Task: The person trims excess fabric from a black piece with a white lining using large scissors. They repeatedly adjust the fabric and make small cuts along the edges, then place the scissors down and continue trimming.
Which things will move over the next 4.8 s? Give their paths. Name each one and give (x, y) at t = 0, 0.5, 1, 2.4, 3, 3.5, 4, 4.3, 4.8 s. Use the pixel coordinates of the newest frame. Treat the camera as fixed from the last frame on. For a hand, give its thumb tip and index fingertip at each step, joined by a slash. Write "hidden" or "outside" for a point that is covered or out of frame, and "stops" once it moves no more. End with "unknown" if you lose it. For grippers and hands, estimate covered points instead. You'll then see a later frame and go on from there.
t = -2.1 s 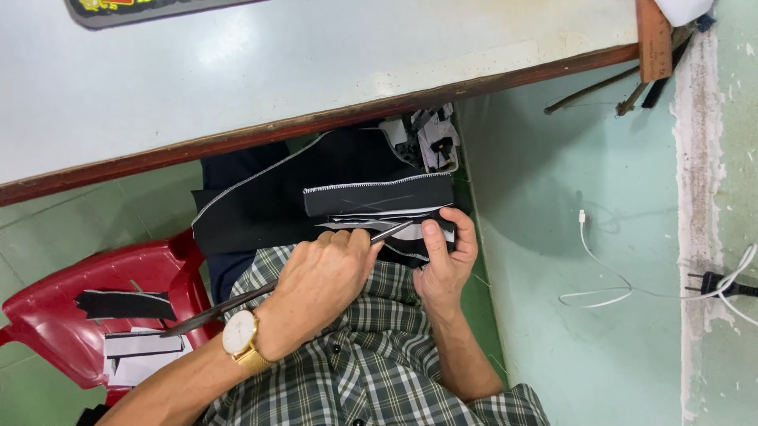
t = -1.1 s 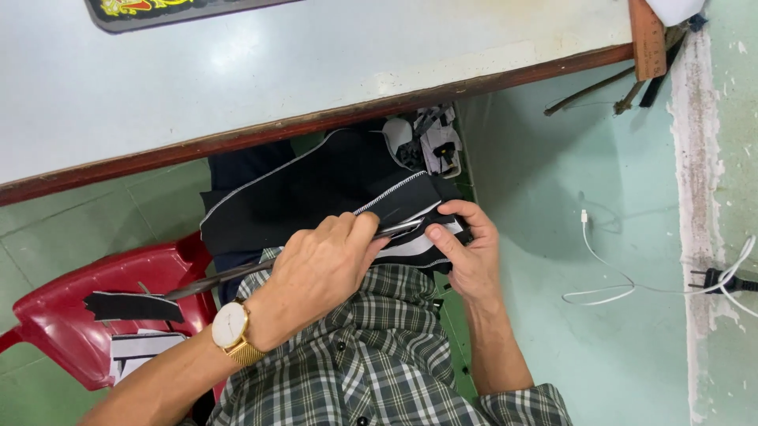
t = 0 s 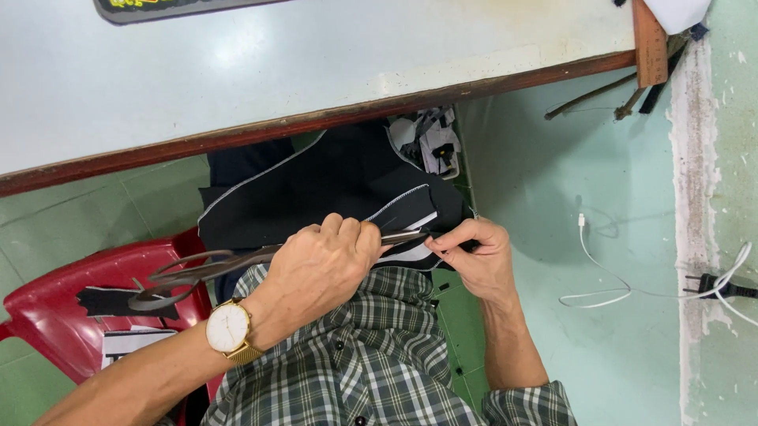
large metal scissors: (277, 253) (273, 249) (276, 247) (274, 235) (328, 238) stops
left hand: (373, 248)/(360, 232) (378, 246)/(352, 244) (376, 246)/(359, 235) (365, 238)/(357, 222) (398, 227)/(395, 222) (394, 223)/(390, 231) (395, 224)/(389, 236) (393, 224)/(388, 234) (390, 218)/(386, 228)

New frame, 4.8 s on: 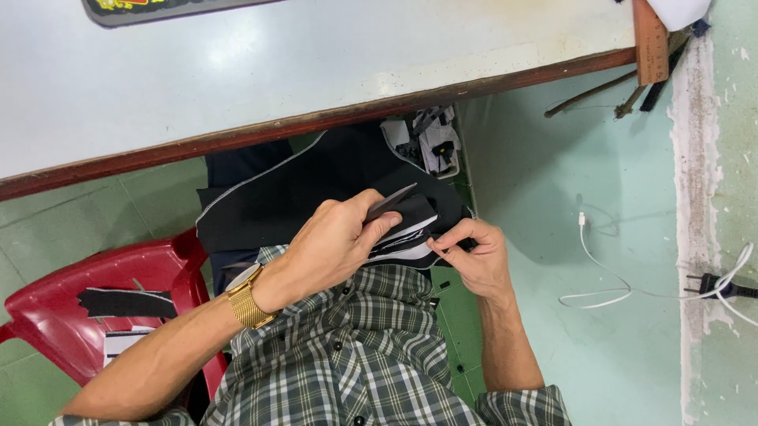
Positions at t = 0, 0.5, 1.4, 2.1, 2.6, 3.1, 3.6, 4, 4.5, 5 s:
large metal scissors: (322, 234) (325, 234) (324, 242) (332, 240) (331, 241) (333, 233) (315, 249) (305, 286) stops
left hand: (388, 218)/(384, 228) (390, 217)/(385, 229) (393, 222)/(386, 200) (401, 224)/(398, 222) (400, 225)/(397, 225) (396, 214)/(394, 216) (386, 225)/(374, 205) (385, 257)/(371, 252) (388, 254)/(375, 237) (391, 257)/(372, 264)
right hand: (437, 246)/(443, 245) (432, 252)/(440, 252) (429, 243)/(434, 229) (434, 246)/(438, 235) (429, 241)/(432, 228) (424, 243)/(428, 224) (426, 244)/(433, 223) (427, 246)/(437, 227) (426, 248)/(437, 231) (426, 252)/(437, 235)

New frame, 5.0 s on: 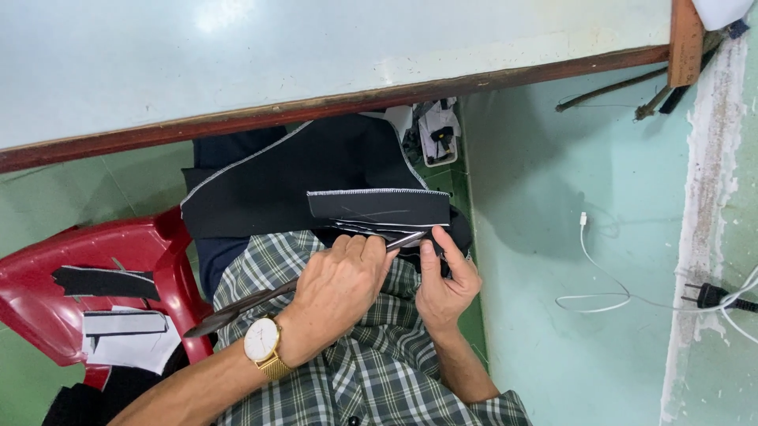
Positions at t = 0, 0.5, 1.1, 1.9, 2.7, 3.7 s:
large metal scissors: (301, 283) (303, 279) (294, 277) (297, 253) (289, 253) (285, 242)
black fabric piece with white lining: (326, 188) (325, 188) (340, 185) (349, 184) stops
left hand: (392, 255)/(372, 261) (394, 253)/(372, 264) (382, 252)/(362, 260) (396, 251)/(380, 232) (393, 255)/(382, 227) (376, 235)/(365, 240)
right hand: (427, 248)/(439, 232) (425, 253)/(439, 236) (440, 231)/(454, 210) (445, 247)/(448, 251) (449, 254)/(450, 257) (449, 249)/(448, 250)

